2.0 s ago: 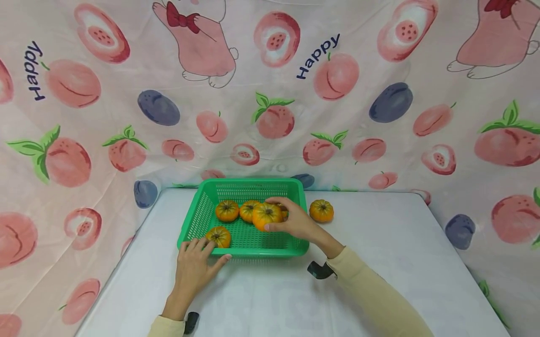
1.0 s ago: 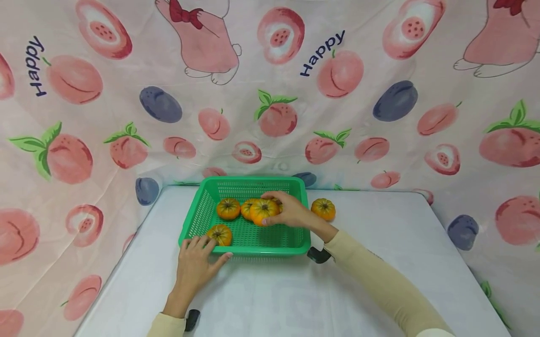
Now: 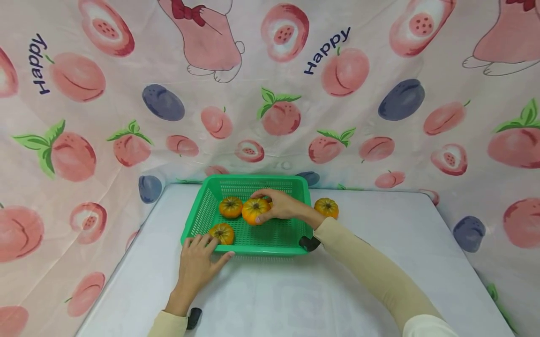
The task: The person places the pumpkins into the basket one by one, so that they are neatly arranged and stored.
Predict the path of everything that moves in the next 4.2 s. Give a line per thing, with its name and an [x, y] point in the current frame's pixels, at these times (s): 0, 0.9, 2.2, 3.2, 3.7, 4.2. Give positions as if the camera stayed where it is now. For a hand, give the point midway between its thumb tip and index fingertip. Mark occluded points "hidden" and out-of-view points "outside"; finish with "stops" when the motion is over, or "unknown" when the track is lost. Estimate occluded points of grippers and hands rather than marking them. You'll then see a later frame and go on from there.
small orange pumpkin: [256, 212] [251, 216] [250, 235] stops
right hand: [255, 209] [250, 215] [248, 234] [248, 227] [255, 205] [281, 196]

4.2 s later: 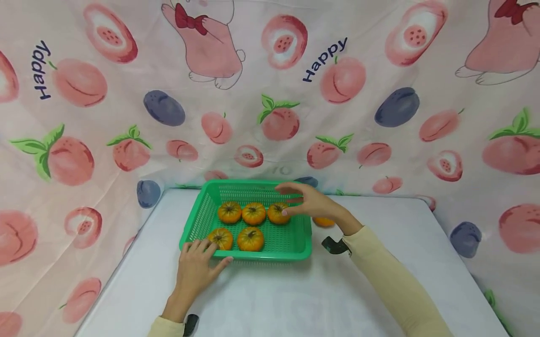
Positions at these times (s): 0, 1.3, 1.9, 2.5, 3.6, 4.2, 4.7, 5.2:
small orange pumpkin: [324, 218] [324, 218] [324, 218] [324, 218] [325, 215] [325, 216] [325, 212] [324, 205]
right hand: [281, 201] [322, 200] [329, 204] [332, 208] [327, 210] [327, 211] [328, 207] [327, 201]

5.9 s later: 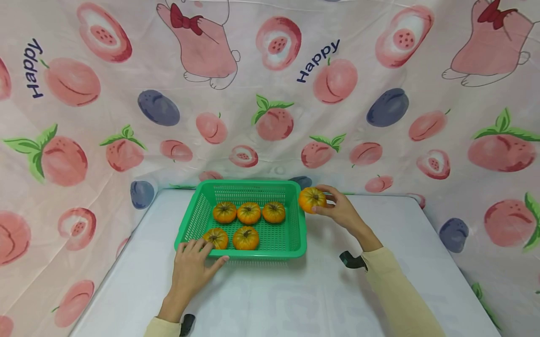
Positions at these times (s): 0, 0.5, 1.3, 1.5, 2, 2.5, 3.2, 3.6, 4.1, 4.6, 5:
small orange pumpkin: [312, 199] [303, 204] [288, 209] [285, 211] [278, 215] [275, 218] [273, 223] [273, 229] [273, 231] [274, 237] [274, 237]
right hand: [316, 197] [305, 202] [289, 206] [286, 208] [279, 212] [274, 215] [270, 219] [270, 225] [270, 227] [271, 232] [271, 233]

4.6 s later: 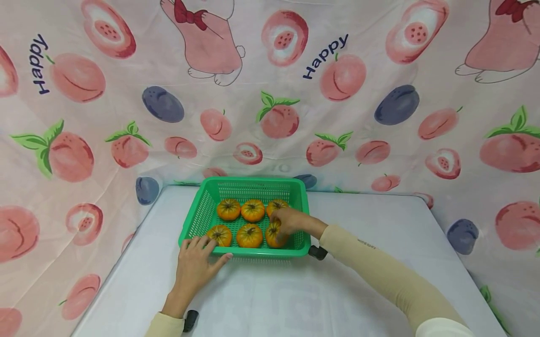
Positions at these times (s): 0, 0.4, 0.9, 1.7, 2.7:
right hand: [275, 231] [275, 231] [273, 228] [285, 214] [319, 203]

